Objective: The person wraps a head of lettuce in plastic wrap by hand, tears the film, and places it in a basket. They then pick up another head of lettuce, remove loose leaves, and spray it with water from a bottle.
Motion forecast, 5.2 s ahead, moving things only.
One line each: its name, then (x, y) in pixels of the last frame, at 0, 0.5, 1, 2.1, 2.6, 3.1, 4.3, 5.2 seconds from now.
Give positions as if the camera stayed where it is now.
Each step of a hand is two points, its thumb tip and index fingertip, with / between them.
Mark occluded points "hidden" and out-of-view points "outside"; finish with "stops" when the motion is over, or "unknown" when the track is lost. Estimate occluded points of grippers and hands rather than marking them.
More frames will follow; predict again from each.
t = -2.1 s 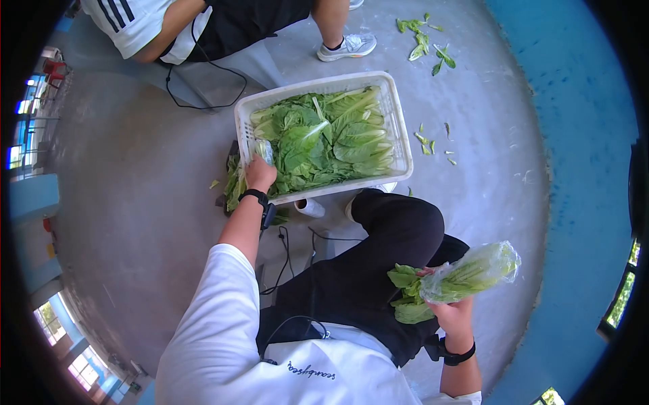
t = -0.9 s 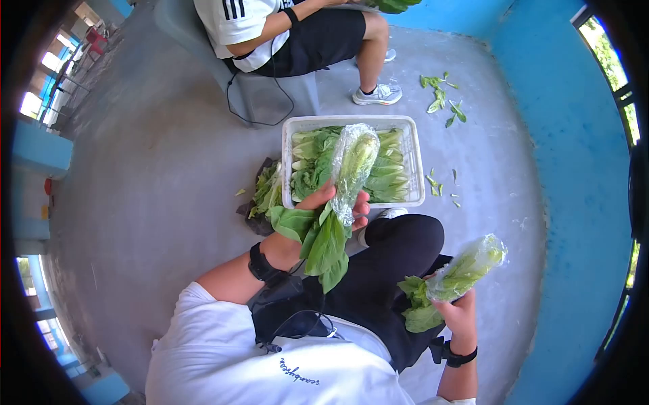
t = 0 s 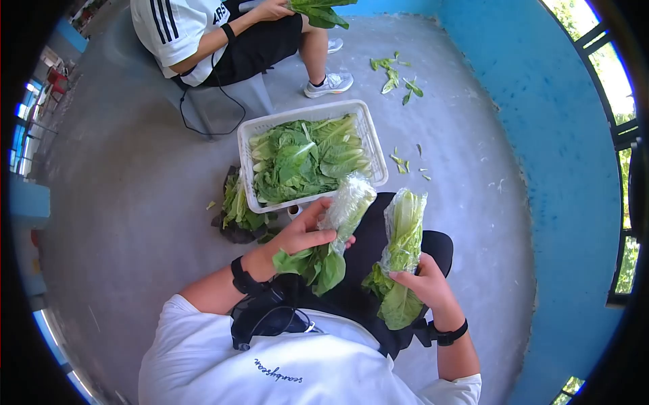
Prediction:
plastic-wrapped lettuce with dark green leaves: (337, 227) (343, 213) (327, 215) (266, 185) (260, 176) stops
plastic-wrapped lettuce with pale green leaves: (402, 253) (398, 258) (415, 262) (417, 255) (411, 249) (413, 231) (226, 254) (251, 258)
left hand: (334, 237)/(344, 202) (346, 226)/(339, 197) (326, 208)/(348, 220) (268, 185)/(263, 179) (295, 170)/(293, 164) (393, 246)/(402, 218) (222, 252)/(217, 251) (227, 258)/(231, 266)
right hand: (391, 274)/(389, 261) (394, 274)/(394, 261) (426, 283)/(403, 267) (400, 266)/(399, 253) (392, 259)/(390, 246) (380, 257)/(389, 235) (403, 269)/(403, 255) (370, 283)/(372, 269)

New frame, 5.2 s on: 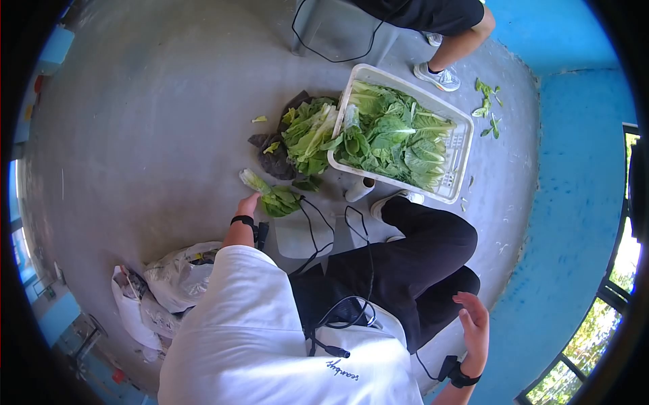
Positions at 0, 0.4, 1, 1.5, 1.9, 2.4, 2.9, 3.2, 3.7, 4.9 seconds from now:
unwrapped head of lettuce: (424, 159) (424, 159) (424, 159) (424, 159) (424, 159) (429, 157) (455, 179) (479, 210) (500, 311) (509, 354)
left hand: (260, 191)/(256, 199) (255, 185)/(262, 187) (402, 165)/(399, 166) (431, 170)/(437, 159) (435, 167)/(444, 154) (445, 168)/(446, 157) (485, 174)/(480, 159) (509, 202)/(506, 192) (509, 325)/(519, 310) (526, 361)/(529, 350)
right hand: (459, 310)/(460, 297) (466, 317)/(465, 307) (472, 300)/(475, 292) (470, 294)/(471, 292) (471, 297)/(472, 295) (474, 296)/(475, 296) (473, 309)/(474, 306) (468, 344)/(472, 341) (481, 358)/(487, 351) (518, 365)/(513, 363)

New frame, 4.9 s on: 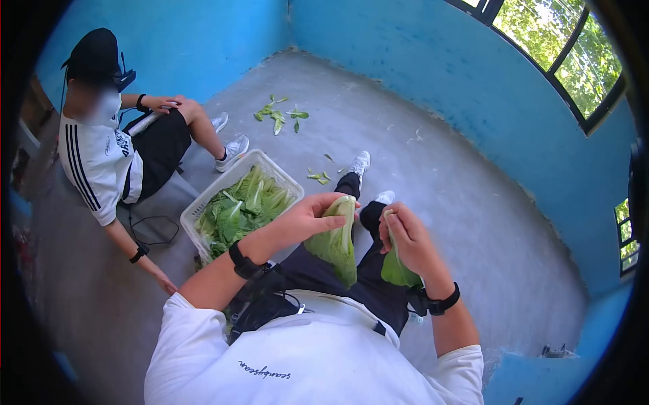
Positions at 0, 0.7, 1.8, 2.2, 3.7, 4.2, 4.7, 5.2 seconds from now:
unwrapped head of lettuce: (334, 238) (354, 236) (328, 226) (340, 222) (351, 228) stops
bunch of loose lettuce leaves: (398, 261) (391, 236) (399, 228) (384, 216) stops
left hand: (347, 221)/(357, 205) (361, 226)/(358, 211) (345, 209)/(354, 203) (358, 214)/(357, 201) (260, 295)/(258, 305) (257, 296)/(255, 308) stops
right hand: (389, 216)/(382, 224) (368, 223)/(367, 217) (389, 219)/(388, 218) (368, 211)/(371, 204) (363, 218)/(364, 204) stops

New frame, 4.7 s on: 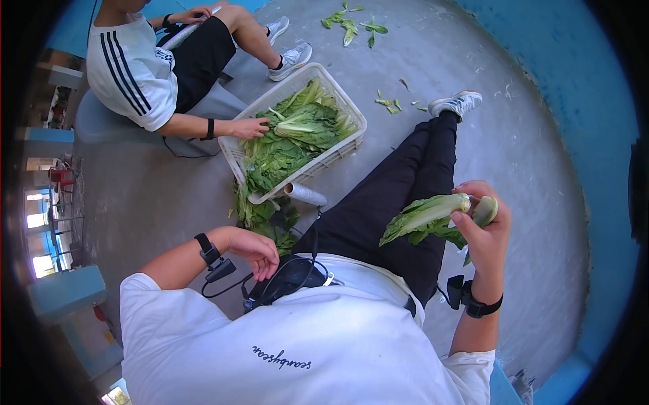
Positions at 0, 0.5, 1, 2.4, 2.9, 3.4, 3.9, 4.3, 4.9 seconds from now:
unwrapped head of lettuce: (427, 218) (425, 219) (426, 220) (423, 220) (422, 221) (423, 221) (419, 221) (409, 216) (397, 198)
bunch of loose lettuce leaves: (481, 223) (480, 224) (480, 225) (477, 225) (476, 224) (477, 224) (464, 222) (456, 216) (483, 224)
right hand: (451, 215)/(458, 193) (449, 217)/(457, 195) (449, 217)/(457, 196) (446, 217)/(453, 198) (446, 217)/(453, 198) (445, 217)/(453, 199) (437, 214)/(444, 196) (433, 196)/(440, 177) (487, 187)/(479, 191)

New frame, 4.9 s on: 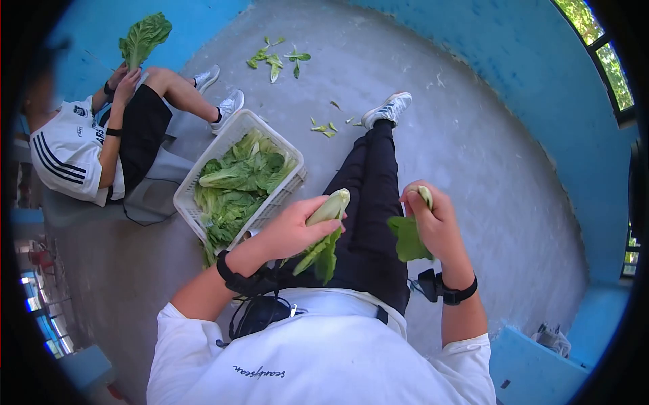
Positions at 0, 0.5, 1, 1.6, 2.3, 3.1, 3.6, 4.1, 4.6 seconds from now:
unwrapped head of lettuce: (324, 229) (341, 245) (345, 234) (308, 209) (343, 236) (334, 224) (297, 205) (326, 229) (348, 237)
bunch of loose lettuce leaves: (413, 230) (388, 233) (391, 231) (426, 240) (393, 236) (385, 242) (424, 241) (396, 243) (390, 236)
left hand: (339, 226)/(343, 216) (361, 223)/(359, 215) (357, 234)/(352, 219) (334, 220)/(331, 205) (358, 228)/(352, 208) (350, 236)/(342, 220) (317, 216)/(313, 206) (335, 209)/(344, 198) (355, 227)/(360, 211)
right hand: (407, 195)/(401, 200) (365, 217)/(368, 204) (374, 233)/(377, 217) (420, 211)/(414, 206) (362, 221)/(369, 208) (369, 233)/(371, 219) (403, 235)/(400, 228) (390, 209)/(386, 206) (366, 218)/(369, 201)

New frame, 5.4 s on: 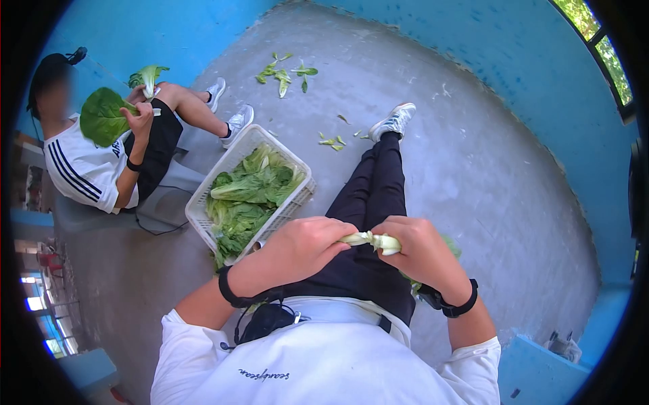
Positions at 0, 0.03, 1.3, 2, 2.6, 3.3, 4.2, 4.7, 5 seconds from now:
unwrapped head of lettuce: (349, 240) (350, 240) (348, 243) (347, 240) (335, 232) (369, 232) (365, 227) (348, 238) (354, 239)
bunch of loose lettuce leaves: (398, 249) (397, 249) (388, 253) (397, 248) (409, 261) (407, 258) (426, 249) (411, 275) (405, 271)
left hand: (345, 246)/(354, 232) (344, 247)/(352, 233) (355, 233)/(362, 216) (349, 247)/(353, 235) (343, 219)/(358, 218) (374, 222)/(382, 216) (348, 230)/(351, 222) (343, 222)/(358, 217) (351, 229)/(365, 222)
right hand: (383, 252)/(377, 236) (383, 252)/(377, 237) (378, 220)/(381, 217) (376, 249)/(382, 238) (426, 228)/(414, 218) (404, 224)/(401, 216) (397, 250)/(404, 239) (455, 241)/(440, 251) (440, 232)/(429, 246)

